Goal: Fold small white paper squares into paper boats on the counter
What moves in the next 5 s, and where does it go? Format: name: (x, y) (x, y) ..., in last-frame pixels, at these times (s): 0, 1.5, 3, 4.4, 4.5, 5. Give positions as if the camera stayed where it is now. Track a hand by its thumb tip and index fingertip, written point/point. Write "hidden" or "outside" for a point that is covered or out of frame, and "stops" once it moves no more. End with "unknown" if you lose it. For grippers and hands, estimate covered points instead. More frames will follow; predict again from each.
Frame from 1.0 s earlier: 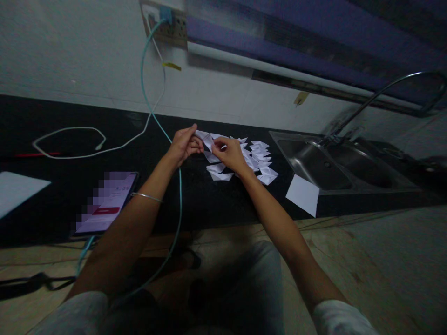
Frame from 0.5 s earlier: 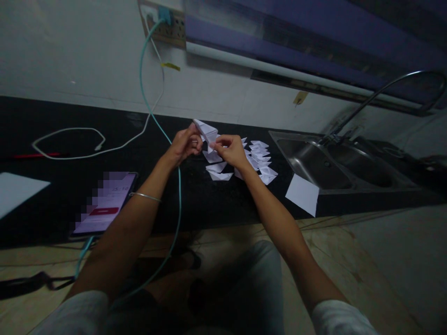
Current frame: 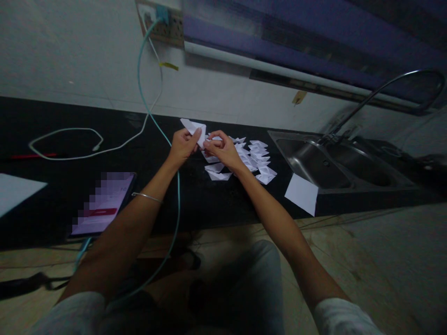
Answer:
white folded paper boat: (196, 131) (203, 136) (199, 144) (202, 140) (202, 141) (206, 143)
left hand: (203, 129)/(200, 138) (209, 134)/(202, 155) (199, 127)/(202, 144) (200, 130)/(204, 137) (201, 128)/(205, 137) (207, 134)/(206, 143)
right hand: (204, 142)/(210, 140) (209, 143)/(210, 152) (204, 147)/(203, 158) (201, 143)/(204, 141) (202, 144)/(205, 141) (209, 141)/(208, 139)

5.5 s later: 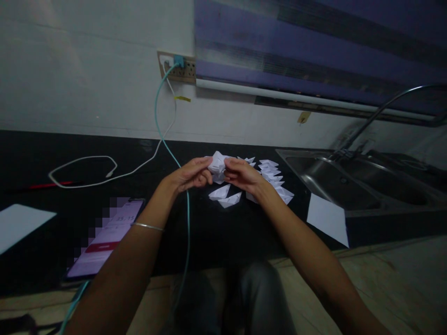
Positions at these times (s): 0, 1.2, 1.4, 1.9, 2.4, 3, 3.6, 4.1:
left hand: (215, 161)/(215, 168) (221, 163)/(214, 165) (225, 166)/(216, 154) (227, 166)/(226, 173) (228, 170)/(224, 181) (226, 166)/(219, 182) (226, 167)/(220, 179) (219, 163)/(218, 157)
right hand: (225, 162)/(228, 166) (221, 165)/(225, 163) (221, 165)/(220, 164) (223, 167)/(222, 165) (225, 160)/(226, 164) (227, 158)/(226, 152) stops

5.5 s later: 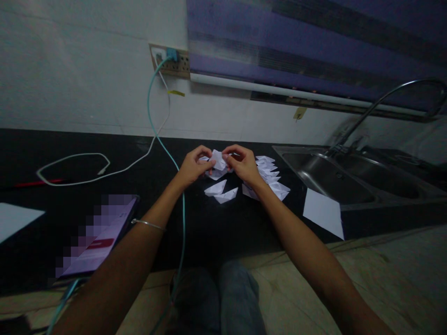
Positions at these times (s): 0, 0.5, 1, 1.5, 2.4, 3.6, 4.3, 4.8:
left hand: (217, 163)/(212, 158) (219, 169)/(219, 169) (212, 165)/(215, 159) (213, 166)/(216, 161) (219, 165)/(218, 161) (216, 161)/(212, 172) (220, 161)/(213, 179) (215, 156)/(209, 177)
right hand: (223, 156)/(223, 155) (220, 165)/(222, 162) (224, 163)/(221, 162) (222, 163)/(220, 162) (219, 163)/(220, 159) (225, 160)/(220, 159) (219, 164)/(220, 172) (223, 160)/(220, 175)

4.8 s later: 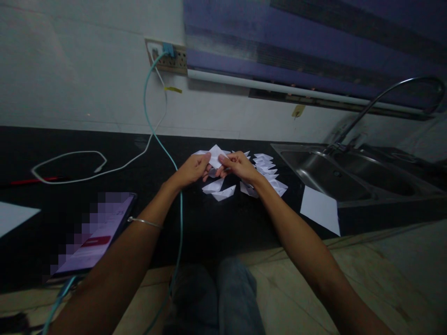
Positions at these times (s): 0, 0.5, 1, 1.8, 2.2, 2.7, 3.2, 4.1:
left hand: (213, 153)/(207, 174) (214, 156)/(214, 152) (213, 156)/(214, 152) (215, 154)/(211, 159) (216, 154)/(213, 150) (214, 156)/(210, 171) (218, 161)/(219, 173) (217, 154)/(210, 170)
right hand: (220, 157)/(217, 172) (221, 155)/(219, 165) (220, 154)/(216, 152) (220, 153)/(221, 158) (217, 157)/(221, 161) (218, 157)/(222, 155) (213, 160)/(215, 168) (219, 153)/(216, 162)

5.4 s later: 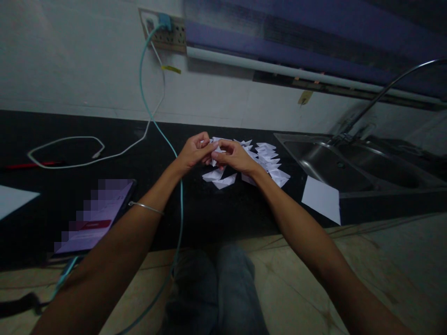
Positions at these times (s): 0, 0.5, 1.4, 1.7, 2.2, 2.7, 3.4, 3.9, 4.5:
left hand: (222, 145)/(206, 147) (219, 145)/(207, 142) (215, 144)/(206, 143) (219, 146)/(213, 142) (216, 147)/(219, 142) (214, 150)/(220, 143) (218, 141)/(218, 157) stops
right hand: (212, 154)/(210, 153) (215, 152)/(216, 147) (210, 150)/(215, 156) (212, 147)/(218, 154) (214, 148)/(213, 149) (219, 150)/(218, 147) (220, 147)/(215, 147) (211, 147)/(214, 149) (218, 142)/(215, 144)

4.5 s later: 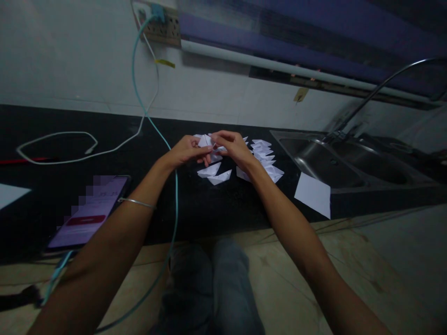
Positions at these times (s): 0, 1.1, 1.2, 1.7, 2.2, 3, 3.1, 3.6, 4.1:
white folded paper boat: (206, 142) (209, 142) (209, 142) (207, 131) (203, 130) (204, 130) (206, 132) (206, 132) (204, 138)
left hand: (216, 149)/(212, 155) (211, 134)/(210, 153) (211, 134)/(209, 152) (200, 120)/(209, 134) (196, 118)/(206, 127) (211, 128)/(206, 148) (212, 129)/(206, 150) (207, 125)/(205, 149) (205, 126)/(205, 148)
right hand: (212, 138)/(209, 140) (210, 135)/(211, 139) (211, 134)/(210, 139) (217, 126)/(216, 130) (210, 128)/(212, 132) (213, 132)/(213, 134) (211, 133)/(211, 137) (214, 132)/(212, 137) (209, 140)/(208, 142)

